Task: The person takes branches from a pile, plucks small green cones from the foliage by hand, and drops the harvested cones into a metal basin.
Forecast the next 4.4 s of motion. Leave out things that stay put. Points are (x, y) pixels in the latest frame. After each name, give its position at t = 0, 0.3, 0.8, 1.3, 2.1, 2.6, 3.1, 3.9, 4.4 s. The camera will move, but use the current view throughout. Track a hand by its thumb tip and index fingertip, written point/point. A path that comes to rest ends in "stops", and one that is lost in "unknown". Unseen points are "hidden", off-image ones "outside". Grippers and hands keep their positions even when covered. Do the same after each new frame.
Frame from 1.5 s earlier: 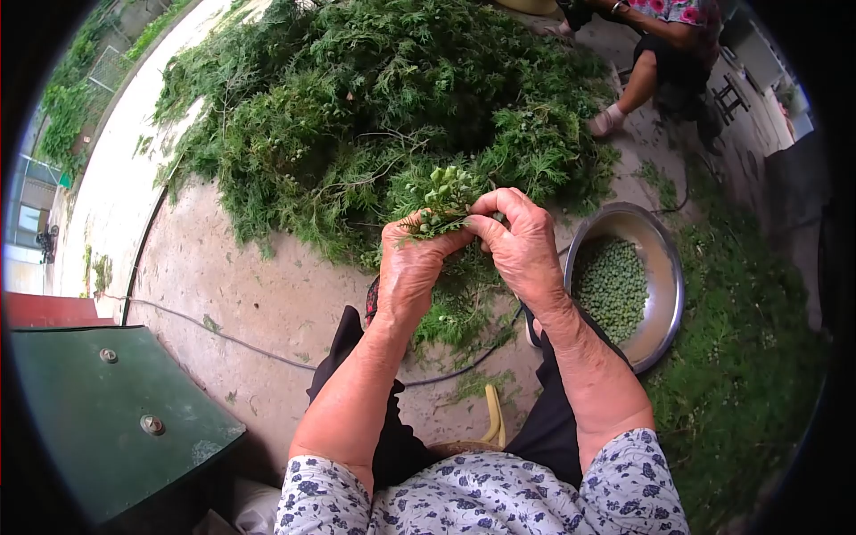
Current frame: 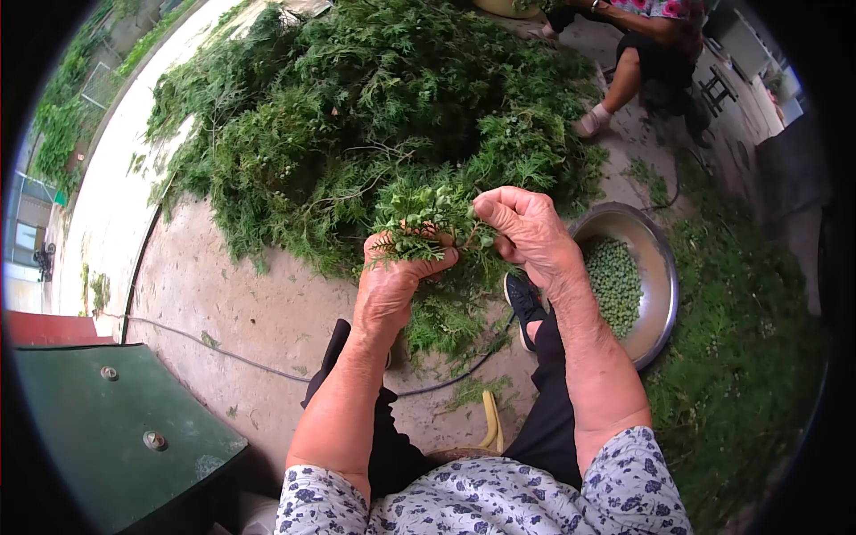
handful of small green cones: hidden hidden hidden (535, 214) (530, 220) (527, 224) (503, 249) hidden hidden
right hand: (480, 201)/(478, 210) (484, 204)/(486, 207) (513, 186)/(493, 197) (539, 171)/(521, 185) (489, 218)/(471, 216) (538, 195)/(523, 191) (484, 222)/(484, 221) (514, 202)/(507, 196) (475, 236)/(467, 218)

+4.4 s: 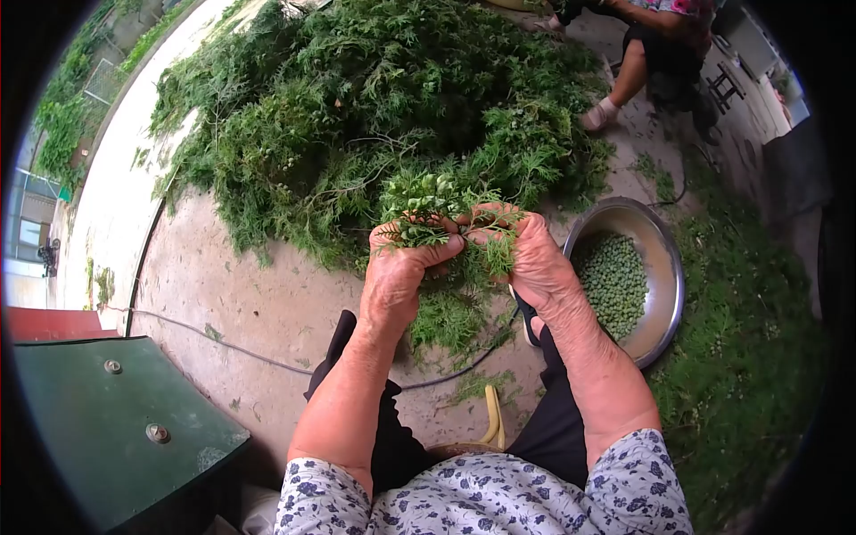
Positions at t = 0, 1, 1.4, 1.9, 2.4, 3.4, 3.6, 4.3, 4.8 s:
leafy cypress branch: (436, 214) (428, 222) (454, 223) (441, 223) (452, 226) (459, 253) stops
left hand: (461, 240)/(452, 226) (444, 236)/(432, 214) (470, 239)/(464, 218) (451, 227)/(443, 217) (471, 238)/(465, 218) (469, 255)/(470, 238) (468, 255)/(470, 241) (467, 254)/(471, 232) (465, 253)/(469, 233)
right hand: (476, 229)/(468, 211) (675, 258)/(679, 252) (513, 230)/(507, 215) (469, 247)/(469, 240) (485, 222)/(481, 210) (491, 211)/(475, 219) (480, 233)/(472, 229) (503, 218)/(485, 207) (489, 223)/(482, 207)

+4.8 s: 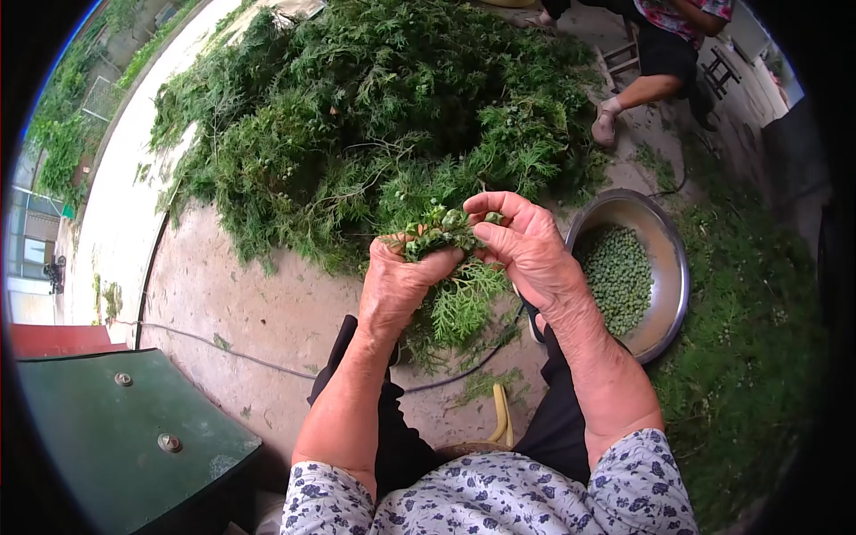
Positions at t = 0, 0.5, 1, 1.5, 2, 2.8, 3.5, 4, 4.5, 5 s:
left hand: (458, 253)/(460, 233) (448, 239)/(446, 226) (452, 242)/(447, 228) (465, 249)/(461, 240) (468, 256)/(465, 247) (457, 245)/(454, 233) (452, 234)/(446, 228) (450, 227)/(445, 227) (462, 229)/(456, 224) (453, 253)/(442, 218)
right hand: (480, 222)/(473, 206) (479, 217)/(472, 222) (511, 196)/(495, 191) (458, 246)/(459, 232) (482, 214)/(473, 214) (497, 202)/(479, 216) (569, 192)/(563, 186) (666, 216)/(671, 206) (481, 246)/(476, 225) (513, 212)/(510, 197)

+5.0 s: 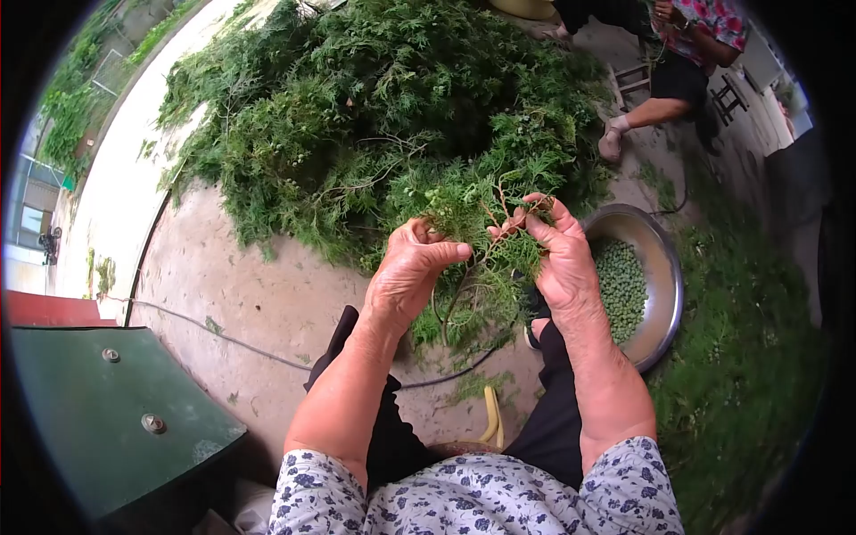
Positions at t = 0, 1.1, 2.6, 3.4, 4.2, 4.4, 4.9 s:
leafy cypress branch: (475, 230) (456, 247) (471, 269) (476, 270) (497, 274) (506, 284) (528, 328)
left hand: (470, 245)/(460, 212) (475, 246)/(471, 242) (485, 255)/(483, 254) (484, 251)/(479, 250) (493, 253)/(491, 261) (509, 256)/(507, 266) (525, 326)/(526, 313)
right hand: (529, 211)/(527, 197) (475, 244)/(468, 225) (541, 198)/(524, 195) (517, 210)/(509, 212) (506, 245)/(513, 234) (548, 243)/(551, 237) (672, 279)/(671, 269)

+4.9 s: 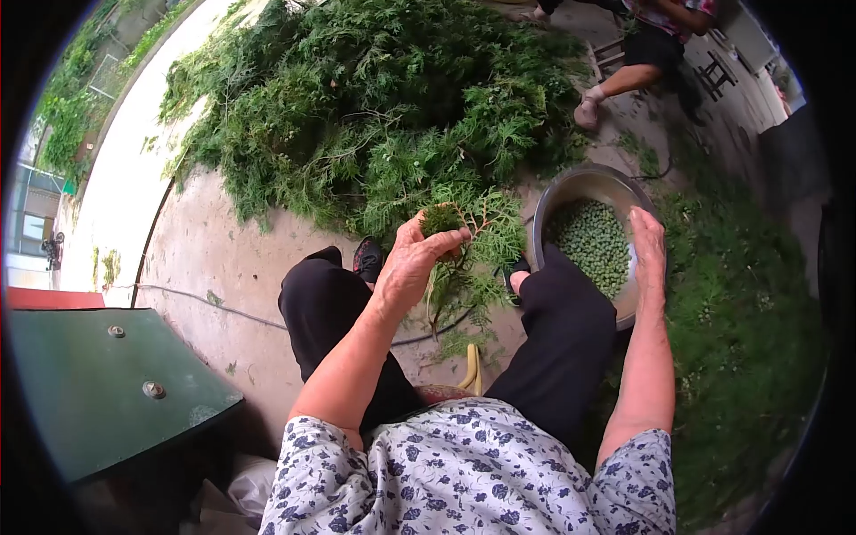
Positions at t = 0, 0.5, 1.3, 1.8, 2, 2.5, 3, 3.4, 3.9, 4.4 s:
leafy cypress branch: (465, 234) (453, 286) (425, 335) (429, 339) (425, 344) (424, 346) (430, 354) (429, 352) (424, 326) (424, 287)
left hand: (461, 231)/(462, 221) (444, 283)/(447, 262) (425, 326)/(426, 325) (427, 333)/(431, 330) (428, 331)/(429, 328) (435, 336)/(428, 335) (441, 343)/(433, 341) (437, 339)/(435, 336) (400, 309)/(402, 307) (405, 295)/(406, 292)
right hand: (632, 213)/(633, 206) (527, 277)/(524, 256) (439, 333)/(437, 318) (441, 322)/(445, 310) (457, 318)/(463, 306) (428, 340)/(437, 321) (432, 341)/(436, 333) (447, 321)/(445, 325) (582, 268)/(578, 252) (475, 344)/(483, 335)

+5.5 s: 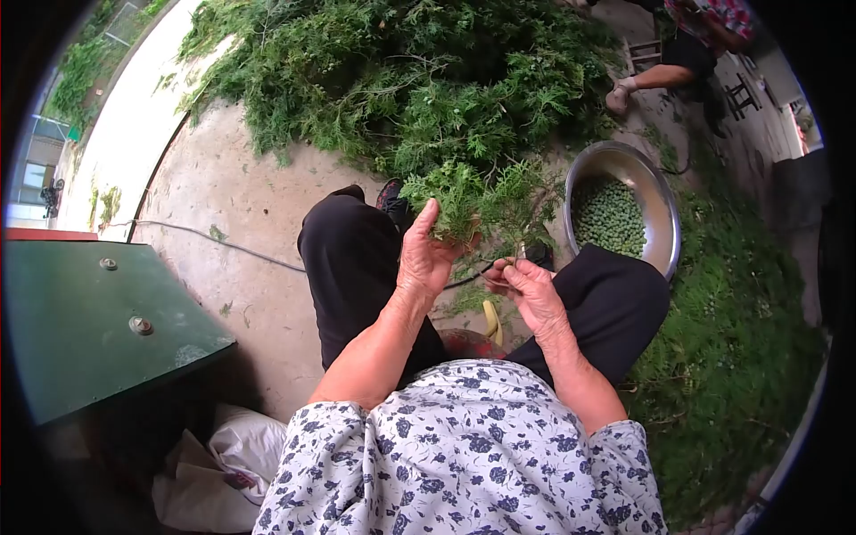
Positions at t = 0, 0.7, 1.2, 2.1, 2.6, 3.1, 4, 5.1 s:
leafy cypress branch: (475, 203) (473, 222) (467, 226) (469, 224) (469, 222) (464, 226) (469, 235) (462, 232)
left hand: (430, 202)/(450, 201) (454, 230)/(448, 223) (464, 232)/(458, 230) (480, 242)/(472, 230) (479, 243)/(472, 225) (482, 242)/(470, 233) (493, 254)/(492, 240) (476, 242)/(479, 240)
right hand: (510, 266)/(499, 264) (487, 243)/(495, 246) (525, 232)/(527, 230) (500, 238)/(496, 233) (500, 244)/(502, 234) (498, 236)/(498, 232) (511, 240)/(506, 246) (509, 230)/(496, 226)

